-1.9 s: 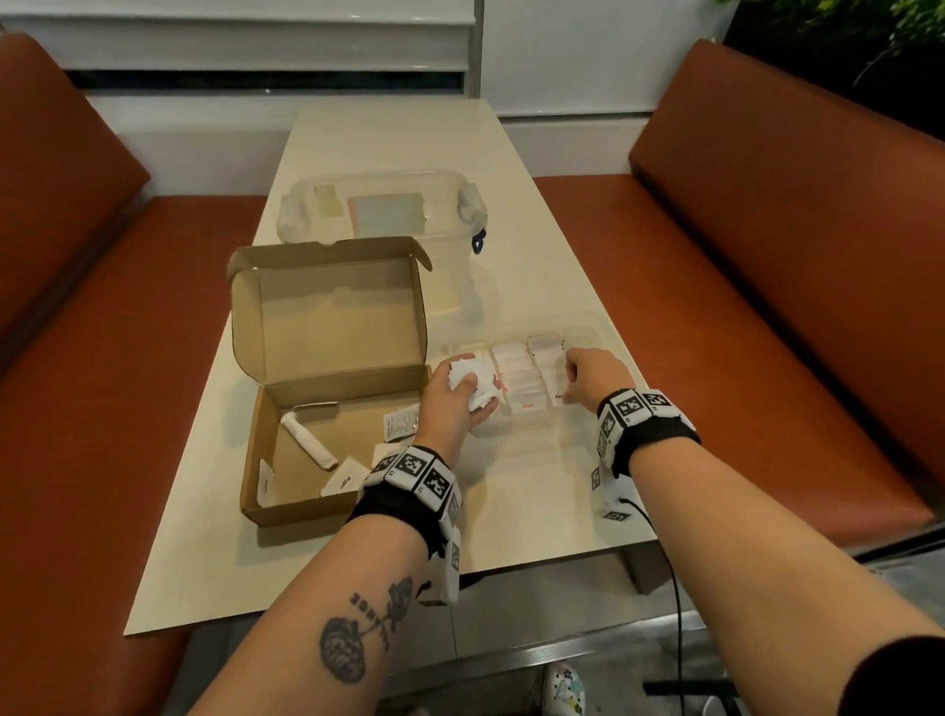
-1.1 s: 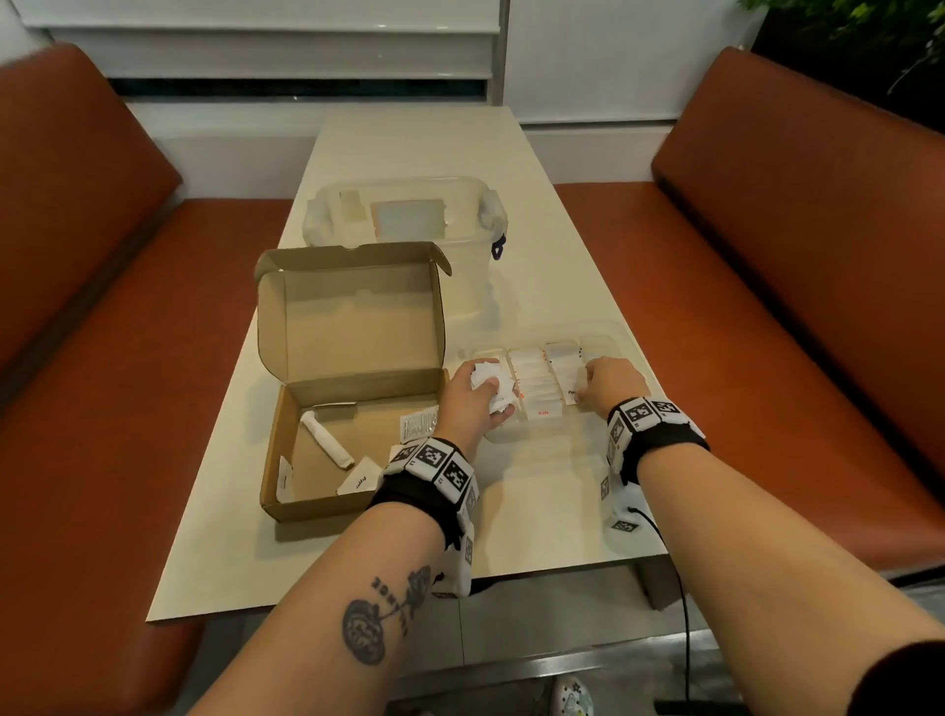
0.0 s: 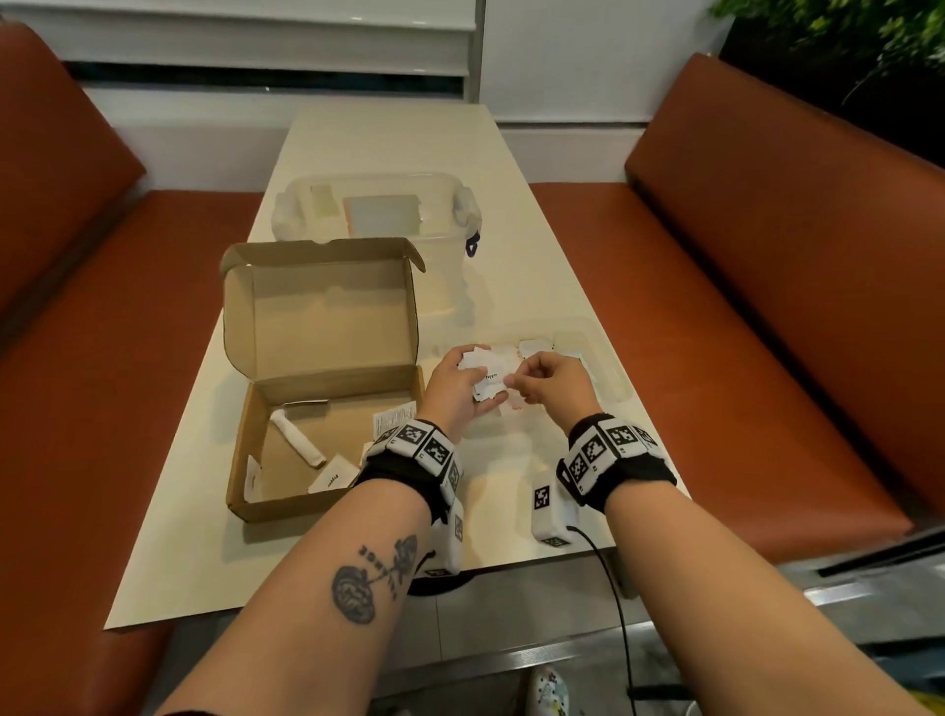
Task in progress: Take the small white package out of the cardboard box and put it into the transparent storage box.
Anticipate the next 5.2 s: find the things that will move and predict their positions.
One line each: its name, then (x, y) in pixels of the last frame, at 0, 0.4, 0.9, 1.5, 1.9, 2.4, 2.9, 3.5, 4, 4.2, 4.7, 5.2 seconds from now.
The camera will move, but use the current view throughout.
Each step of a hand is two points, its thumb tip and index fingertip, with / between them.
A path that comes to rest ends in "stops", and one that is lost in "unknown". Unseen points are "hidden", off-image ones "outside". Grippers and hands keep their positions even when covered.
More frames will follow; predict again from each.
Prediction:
bunch of small white packets: (484, 369) (478, 369) (479, 372) (475, 369) (471, 368) (473, 372) (473, 372) (477, 348) (483, 342) stops
small white packet: hidden (502, 377) (548, 367) (539, 371) (537, 374) (536, 377) (537, 374) hidden hidden hidden hidden hidden
small white packet: hidden hidden hidden hidden hidden hidden hidden (496, 371) (513, 369) (539, 353) (545, 376) (544, 372)
left hand: (484, 373)/(491, 354) (482, 368)/(485, 349) (480, 372)/(486, 350) (475, 370)/(476, 348) (470, 369)/(471, 349) (475, 373)/(477, 352) (479, 375)/(478, 354) (480, 344)/(483, 324) (495, 343)/(485, 322) stops
right hand: (504, 380)/(519, 381) (501, 382)/(522, 371) (561, 366)/(575, 358) (550, 390)/(547, 369) (560, 381)/(547, 381) (558, 376)/(547, 380) (555, 382)/(548, 379) (497, 371)/(512, 357) (517, 364)/(519, 349) (550, 347)/(556, 347) (550, 380)/(554, 378) (557, 396)/(553, 382)

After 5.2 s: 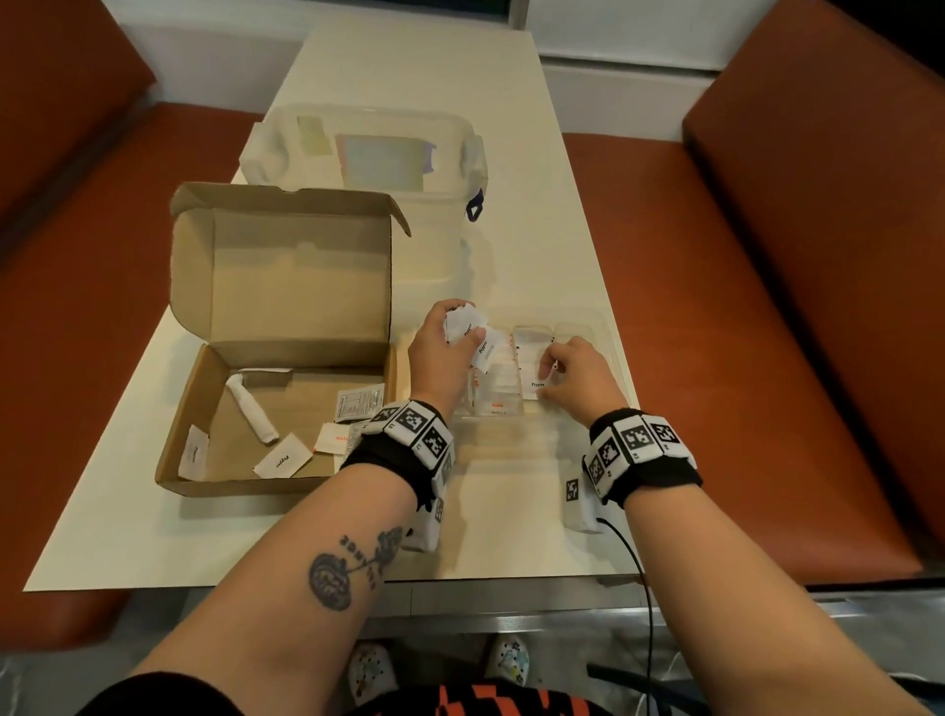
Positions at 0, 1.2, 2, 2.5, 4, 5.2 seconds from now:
bunch of small white packets: (470, 331) (473, 328) (472, 332) (472, 331) (483, 345) (484, 345)
small white packet: hidden (508, 346) (537, 370) (535, 370) hidden hidden
small white packet: hidden hidden hidden hidden (527, 316) (535, 372)
left hand: (479, 326)/(470, 306) (485, 329)/(482, 312) (487, 330)/(483, 315) (490, 329)/(487, 315) (486, 324)/(495, 327) (468, 323)/(488, 316)
right hand: (546, 394)/(544, 380) (520, 349)/(523, 339) (549, 360)/(553, 361) (544, 392)/(546, 373) (543, 305)/(550, 307) (543, 387)/(544, 376)

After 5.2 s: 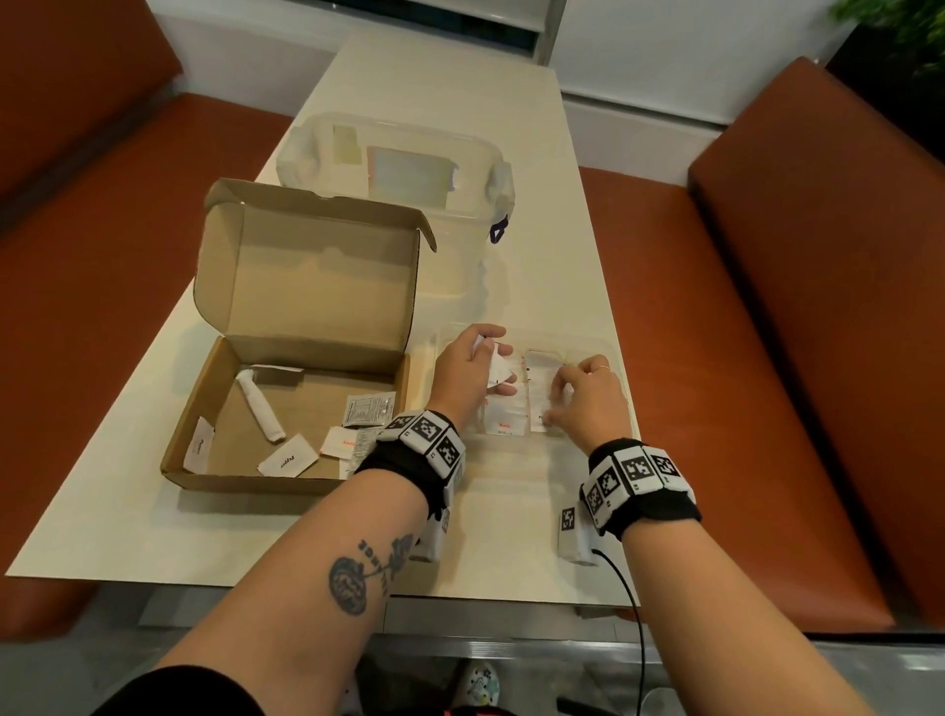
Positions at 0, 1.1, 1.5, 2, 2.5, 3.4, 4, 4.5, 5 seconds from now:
bunch of small white packets: (498, 365) (506, 376) (504, 367) (499, 362) (496, 360) (493, 360) (495, 365) (495, 358) (508, 333)
small white packet: hidden hidden (531, 368) (528, 370) (545, 407) (543, 401) (542, 399) hidden hidden
left hand: (485, 341)/(504, 336) (516, 349)/(511, 327) (521, 364)/(518, 344) (517, 357)/(513, 338) (517, 351)/(511, 335) (513, 354)/(510, 341) (513, 357)/(509, 342) (492, 350)/(509, 340) (528, 342)/(517, 316)
right hand: (549, 411)/(552, 400) (530, 352)/(524, 363) (545, 357)/(541, 365) (540, 364)/(554, 364) (550, 403)/(555, 405) (553, 412)/(561, 404) (555, 409)/(561, 403) (511, 358)/(523, 365) (536, 336)/(541, 356)

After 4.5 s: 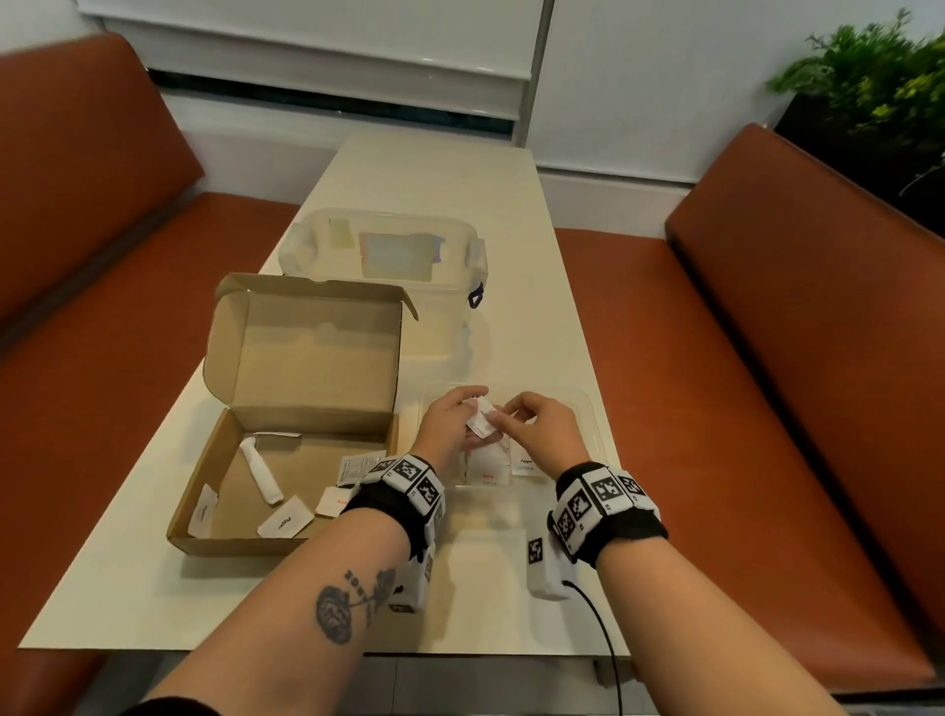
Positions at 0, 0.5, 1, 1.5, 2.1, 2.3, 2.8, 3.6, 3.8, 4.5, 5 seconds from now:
bunch of small white packets: (477, 413) (487, 390) (487, 375) (478, 376) (475, 387) (480, 393) (489, 400) (486, 382) (471, 379) (466, 390) (469, 392)
small white packet: hidden (511, 388) (528, 385) (524, 424) (523, 446) (523, 446) hidden hidden hidden hidden hidden
small white packet: hidden hidden hidden hidden hidden hidden hidden (516, 388) (526, 418) (521, 444) (518, 445)
left hand: (473, 406)/(489, 395) (503, 396)/(494, 373) (500, 378)/(502, 365) (494, 378)/(496, 366) (490, 391)/(491, 378) (497, 399)/(495, 384) (510, 414)/(503, 397) (483, 380)/(491, 387) (469, 380)/(477, 384) (461, 390)/(472, 387) (456, 391)/(470, 393)
right hand: (489, 412)/(501, 418) (510, 391)/(516, 409) (541, 376)/(550, 379) (529, 425)/(537, 426) (533, 460)/(538, 446) (533, 462)/(541, 455) (516, 399)/(519, 407) (530, 378)/(528, 385) (539, 408)/(531, 411) (542, 453)/(527, 451) (531, 459)/(523, 458)

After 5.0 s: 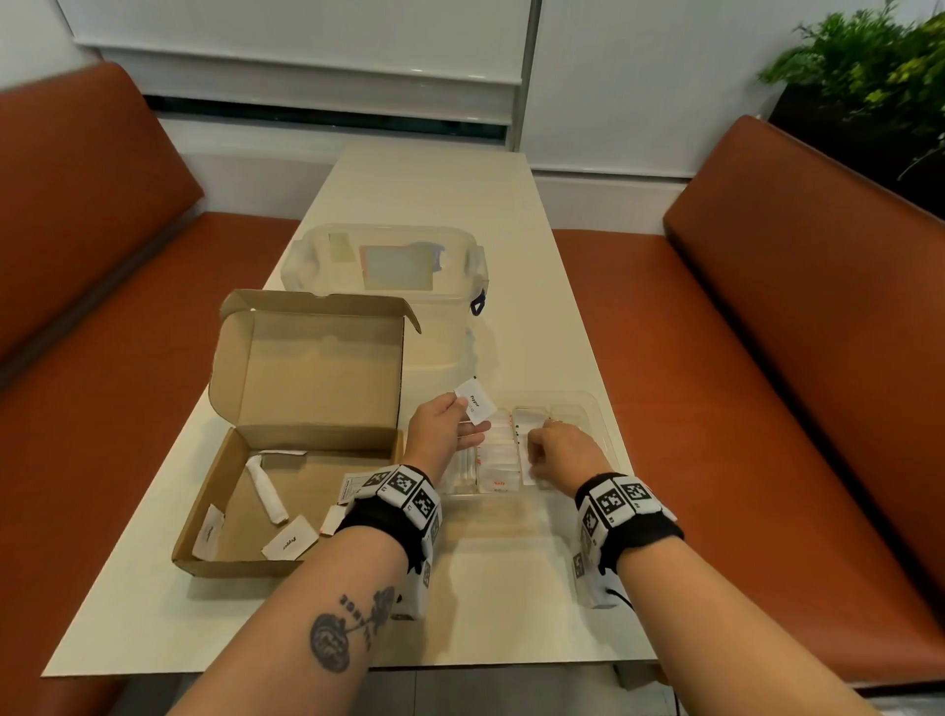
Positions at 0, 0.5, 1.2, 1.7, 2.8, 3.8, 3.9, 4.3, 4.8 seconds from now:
bunch of small white packets: (475, 400) (496, 400) (535, 460) hidden hidden hidden hidden hidden hidden
printed Stevia sachet: (356, 486) (356, 486) (356, 486) (356, 486) hidden (335, 502) (331, 489) (416, 384) (539, 378)
printed Stevia sachet: hidden hidden hidden hidden hidden hidden hidden (412, 409) (528, 397)
thin white stick packet: hidden hidden hidden hidden hidden hidden hidden (378, 445) (446, 418)
left hand: (463, 399)/(477, 401) (486, 397)/(499, 408) (426, 438)/(425, 387) (425, 439)/(425, 388) (404, 374)/(420, 363) (213, 480)/(232, 475) (214, 479)/(225, 467) (361, 364)/(376, 372) (486, 376)/(465, 369)
right hand: (540, 464)/(533, 463) (502, 398)/(508, 402) (551, 446)/(539, 449) (551, 456)/(538, 460) (418, 421)/(424, 420) (358, 511)/(334, 490) (353, 498)/(336, 484) (396, 403)/(404, 382) (509, 388)/(516, 378)

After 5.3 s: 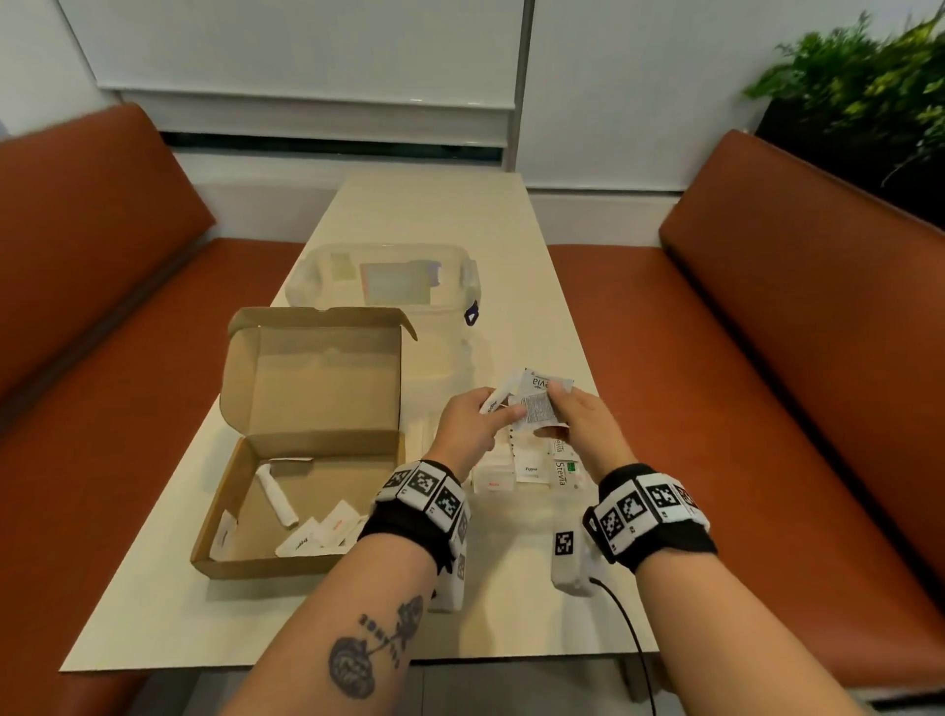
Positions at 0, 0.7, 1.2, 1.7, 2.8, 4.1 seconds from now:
printed Stevia sachet: (546, 385) (570, 453) (565, 460) (568, 469) (568, 469) hidden
printed Stevia sachet: (534, 409) (498, 401) (497, 398) (517, 403) (554, 424) (560, 463)
thin white stick packet: (498, 396) (464, 392) (464, 391) (482, 394) hidden (484, 393)
left hand: (521, 406)/(516, 410) (478, 399)/(480, 403) (479, 397)/(480, 403) (494, 401)/(497, 395) (470, 374)/(488, 386) (463, 378)/(463, 374)
right hand: (547, 384)/(527, 394) (576, 439)/(566, 441) (566, 471)/(560, 450) (541, 378)/(525, 389) (572, 421)/(570, 422) (505, 410)/(507, 409)

